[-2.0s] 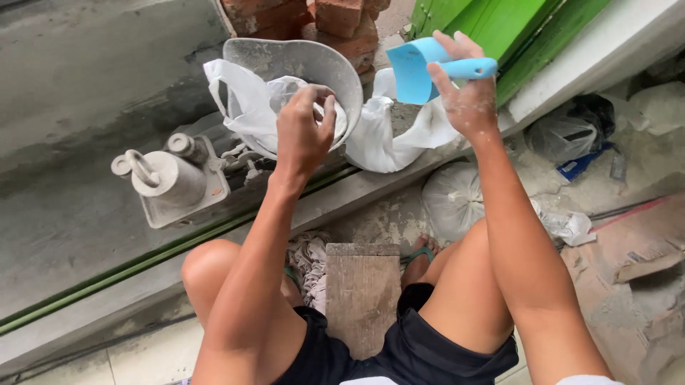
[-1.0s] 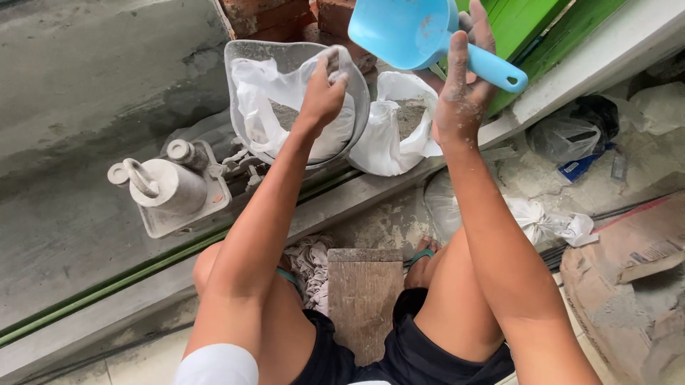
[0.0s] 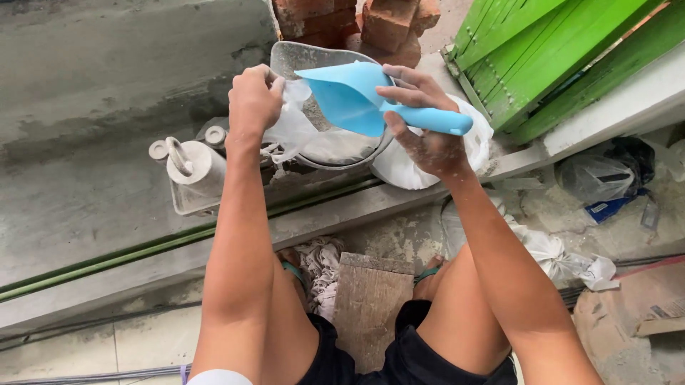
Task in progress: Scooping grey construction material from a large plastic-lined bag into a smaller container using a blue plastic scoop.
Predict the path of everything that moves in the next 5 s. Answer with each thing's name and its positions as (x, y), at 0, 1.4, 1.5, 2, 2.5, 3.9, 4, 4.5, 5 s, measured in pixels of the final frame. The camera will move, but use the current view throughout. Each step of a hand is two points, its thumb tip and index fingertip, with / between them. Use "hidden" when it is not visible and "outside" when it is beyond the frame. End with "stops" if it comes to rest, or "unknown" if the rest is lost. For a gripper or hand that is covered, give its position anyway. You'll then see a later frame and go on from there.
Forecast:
blue plastic scoop: (364, 98) (345, 106) (335, 108) (350, 100) (365, 82) (491, 129) (475, 130) (456, 116) (472, 100)
large translucent white plastic bag: (312, 126) (328, 109) (329, 107) (338, 107) (325, 102) (327, 92) stops
small knotted white plastic bag: (428, 148) (428, 148) (428, 148) (428, 148) (428, 148) (450, 144) (452, 143) (436, 133) (435, 134)
left hand: (280, 83)/(279, 94) (293, 98)/(275, 107) (289, 83)/(270, 97) (312, 70)/(290, 86) (266, 58)/(266, 73) (414, 127)/(411, 131) (409, 120)/(407, 127) (393, 121)/(400, 114) (390, 127)/(396, 111)
right hand: (387, 114)/(379, 91) (352, 106)/(349, 98) (337, 117)/(334, 107) (369, 93)/(362, 91) (406, 75)/(397, 69) (536, 120)/(525, 116) (507, 119)/(501, 115) (446, 133)/(442, 113) (462, 120)/(460, 99)

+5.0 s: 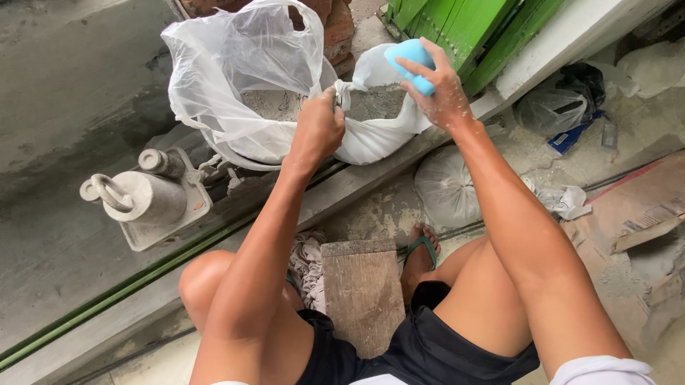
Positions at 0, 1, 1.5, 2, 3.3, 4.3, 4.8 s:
blue plastic scoop: (411, 61) (275, 77) (289, 107) (297, 104) (397, 27) (388, 95) (426, 42)
left hand: (333, 108)/(336, 90) (210, 101)/(223, 121) (233, 70)/(237, 101) (237, 66)/(243, 94) (267, 24)/(268, 20) (340, 68)/(346, 59) (342, 80)/(347, 69)
right hand: (406, 84)/(398, 62) (302, 102)/(285, 67) (282, 122)/(279, 113) (287, 94)/(291, 96) (480, 30)/(454, 25) (396, 105)/(388, 88) (424, 68)/(410, 51)

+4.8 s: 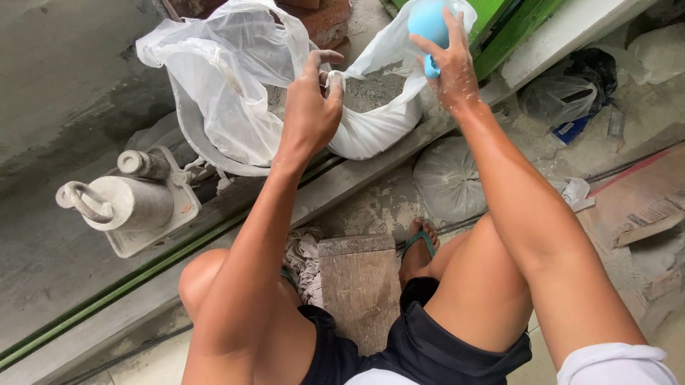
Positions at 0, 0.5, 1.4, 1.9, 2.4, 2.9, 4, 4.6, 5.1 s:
blue plastic scoop: (429, 28) (422, 18) (245, 79) (252, 74) (254, 96) (253, 101) (257, 99) (278, 52) (407, 34)
large translucent white plastic bag: (236, 83) (236, 83) (230, 121) (203, 127) (199, 128) (181, 130) (215, 113) (224, 115) (251, 103)
small knotted white plastic bag: (380, 94) (345, 124) stops
left hand: (336, 76)/(342, 63) (313, 71)/(298, 42) (197, 76)/(186, 89) (145, 88)/(144, 119) (150, 68)/(154, 107) (142, 65)/(166, 93) (211, 87)/(223, 126) (165, 65)/(155, 53) (269, 22)/outside
right hand: (427, 56)/(411, 38) (467, 2)/outside (303, 100)/(286, 41) (265, 97)/(246, 60) (253, 123)/(246, 114) (256, 91)/(262, 91) (264, 85)/(270, 90) (350, 33)/(337, 33) (490, 26)/(474, 4)

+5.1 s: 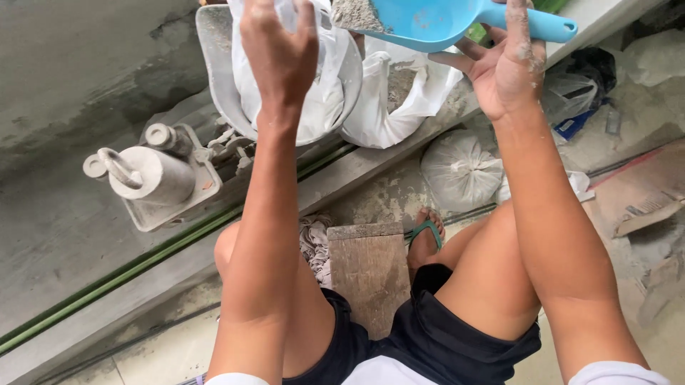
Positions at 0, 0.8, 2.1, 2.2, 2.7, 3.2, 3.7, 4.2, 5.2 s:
blue plastic scoop: (433, 19) (429, 54) (288, 58) (302, 37) (454, 27) (418, 66) (409, 79) (401, 80) (475, 38)
large translucent white plastic bag: (305, 75) (305, 75) (261, 109) (267, 99) (260, 75) stops
small knotted white plastic bag: (398, 91) (415, 87) (379, 100) (379, 100) (412, 92) (405, 63) (400, 48) (392, 55) (388, 97)
left hand: (312, 1)/outside (367, 62)/(367, 52) (205, 54)/(208, 56) (198, 32)/(194, 40) (391, 88)/(360, 68) (365, 81)/(360, 81) (365, 77)/(358, 88) (365, 78)/(360, 81) (384, 40)/(382, 33)
right hand: (514, 10)/outside (447, 48)/(445, 44) (352, 74)/(339, 10) (370, 49)/outside (485, 12)/outside (416, 75)/(418, 55) (416, 77)/(413, 78) (432, 75)/(423, 78) (550, 60)/(523, 57)

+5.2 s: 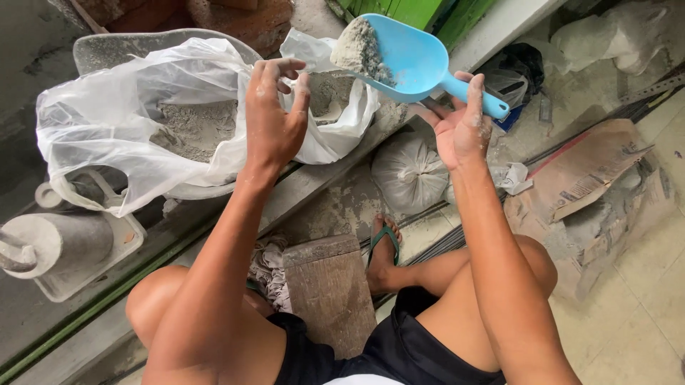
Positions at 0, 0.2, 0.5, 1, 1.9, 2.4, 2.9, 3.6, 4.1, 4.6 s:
blue plastic scoop: (405, 61) (402, 40) (331, 53) (241, 104) (200, 166) (182, 144) (357, 35) (341, 86) (350, 83) (343, 92)
large translucent white plastic bag: (155, 120) (155, 120) (155, 120) (181, 131) (198, 122) (188, 113) stops
small knotted white plastic bag: (332, 105) (332, 105) (332, 105) (332, 105) (332, 105) (332, 105) (332, 105) (317, 87) (312, 79) (322, 71)
left hand: (304, 76)/(302, 67) (270, 67)/(269, 56) (139, 80)/(138, 58) (114, 133)/(88, 112) (118, 137)/(86, 113) (40, 70)/(36, 80) (273, 53)/(262, 59) (310, 97)/(287, 79) (291, 109)/(281, 103) (277, 96)/(266, 86)
right hand: (478, 86)/(454, 77) (491, 71)/(462, 59) (451, 57)/(414, 50) (309, 90)/(300, 90) (243, 195)/(211, 178) (193, 146)/(151, 110) (462, 10)/outside (346, 89)/(340, 67) (358, 80)/(359, 76) (364, 86)/(363, 86)

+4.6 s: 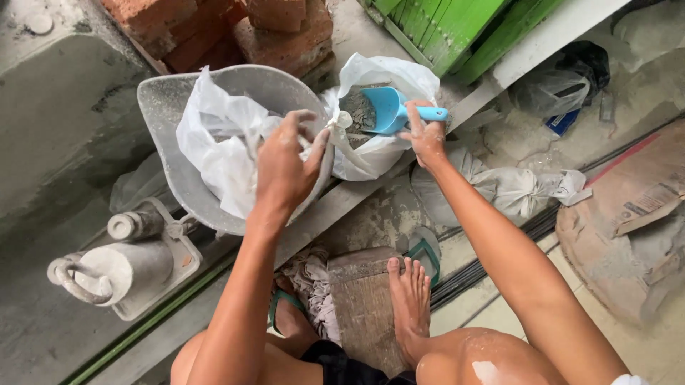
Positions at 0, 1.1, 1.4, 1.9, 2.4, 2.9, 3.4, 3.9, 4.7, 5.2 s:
blue plastic scoop: (385, 110) (443, 78) (430, 65) (359, 93) (311, 143) (271, 143) (247, 158) (410, 23) (386, 103) (373, 104)
large translucent white plastic bag: (230, 144) (233, 168) (238, 179) (253, 185) (239, 181) (233, 171) (233, 161) (221, 153) stops
small knotted white plastic bag: (377, 115) (321, 164) (321, 164) (321, 164) (321, 164) (321, 164) (321, 164) (321, 164) (368, 101) (371, 98)
left hand: (325, 133)/(315, 123) (307, 117)/(304, 106) (195, 117)/(188, 101) (209, 196)/(194, 178) (162, 166)/(174, 168) (149, 162)/(165, 136) (132, 149)/(137, 126) (286, 136)/(276, 108) (361, 150)/(356, 146) (355, 163)/(357, 169)
right hand: (408, 105)/(407, 104) (516, 90)/(503, 88) (526, 89)/(499, 77) (473, 79)/(450, 83) (417, 119)/(396, 123) (313, 132)/(313, 129) (306, 202)/(283, 192) (510, 65)/(498, 32) (386, 102)/(383, 92) (384, 100)/(381, 87)

